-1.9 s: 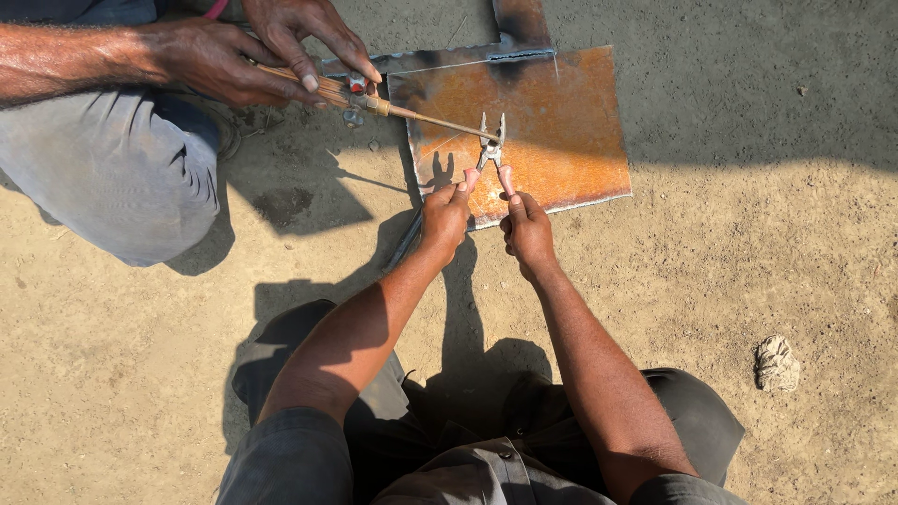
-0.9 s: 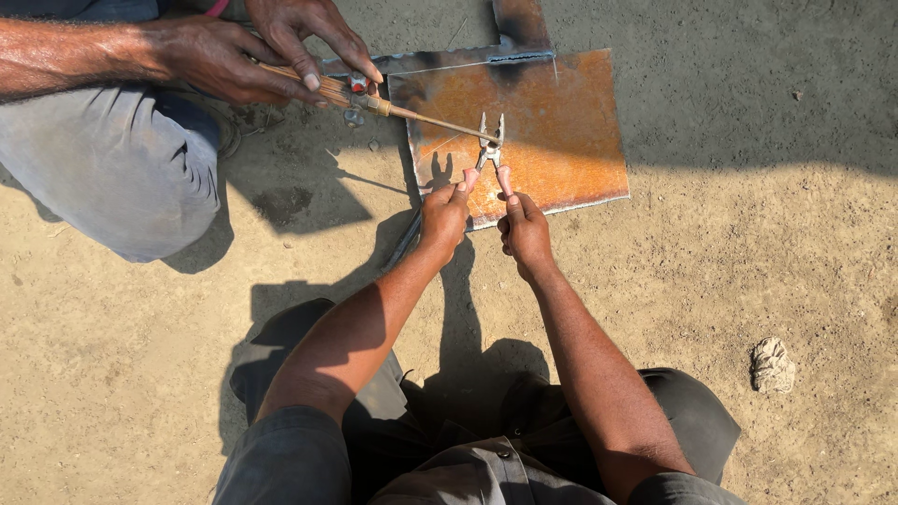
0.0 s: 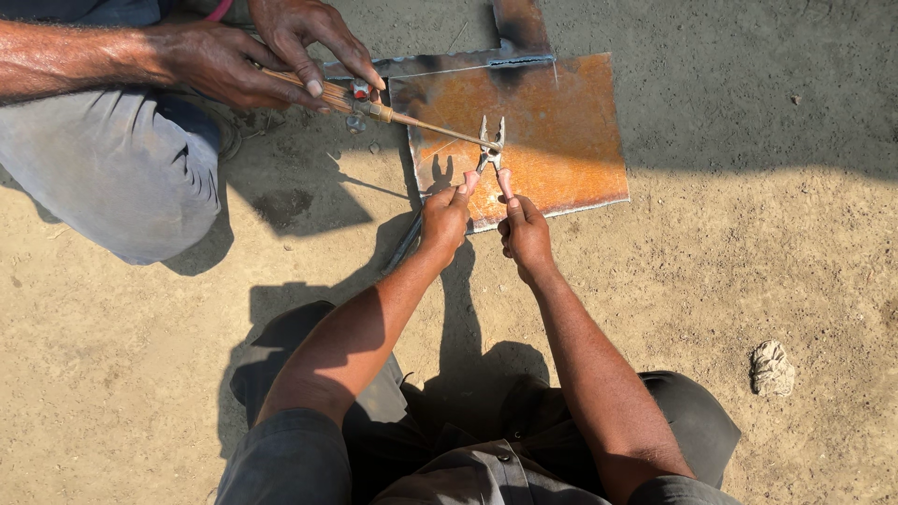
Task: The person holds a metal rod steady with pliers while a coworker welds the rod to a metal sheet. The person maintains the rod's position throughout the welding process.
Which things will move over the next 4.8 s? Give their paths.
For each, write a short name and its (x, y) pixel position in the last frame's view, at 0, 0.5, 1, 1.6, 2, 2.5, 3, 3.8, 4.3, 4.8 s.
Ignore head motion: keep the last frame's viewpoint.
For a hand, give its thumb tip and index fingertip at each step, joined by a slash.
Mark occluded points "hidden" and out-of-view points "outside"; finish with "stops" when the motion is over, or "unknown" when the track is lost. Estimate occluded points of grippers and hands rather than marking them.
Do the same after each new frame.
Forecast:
left hand: (464, 185)/(476, 200) (463, 186)/(475, 200) (463, 185)/(476, 196) (463, 184)/(475, 193) (461, 184)/(473, 192) (464, 188)/(475, 193) (482, 214)/(491, 196) (468, 192)/(459, 199) (467, 179)/(467, 199) (466, 179)/(466, 193)
right hand: (514, 199)/(499, 200) (514, 198)/(499, 198) (513, 198)/(498, 198) (512, 197)/(498, 197) (511, 198)/(496, 199) (502, 204)/(501, 196) (491, 206)/(488, 195) (524, 188)/(514, 181) stops

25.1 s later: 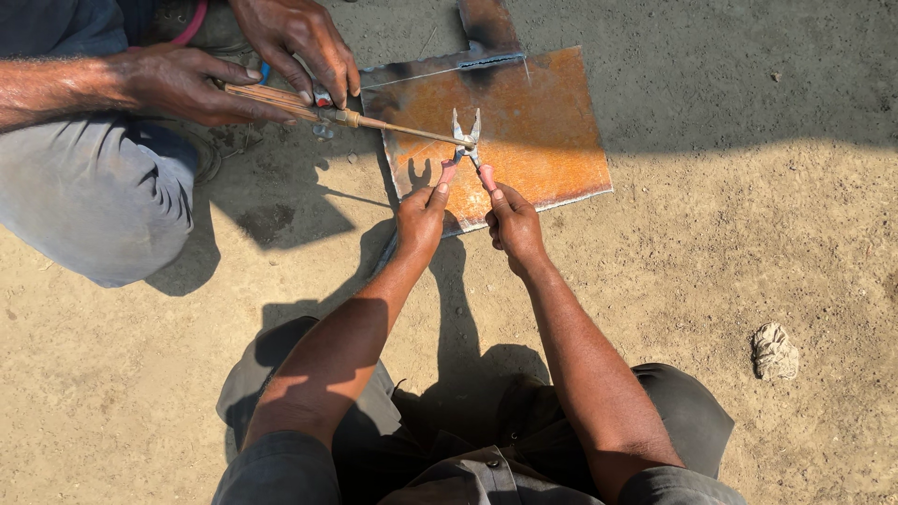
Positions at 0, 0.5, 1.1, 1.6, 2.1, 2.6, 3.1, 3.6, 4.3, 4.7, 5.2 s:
left hand: (444, 186)/(446, 207) (445, 186)/(447, 202) (435, 185)/(450, 200) (434, 184)/(450, 200) (456, 201)/(446, 204) stops
right hand: (495, 192)/(488, 186) (495, 192)/(488, 186) (496, 194)/(488, 187) (491, 195)/(485, 187) (491, 194)/(483, 187) (493, 193)/(485, 187) (474, 207)/(473, 193) (486, 208)/(488, 194) (469, 224)/(476, 203) (482, 214)/(484, 197) (481, 210)/(486, 191)

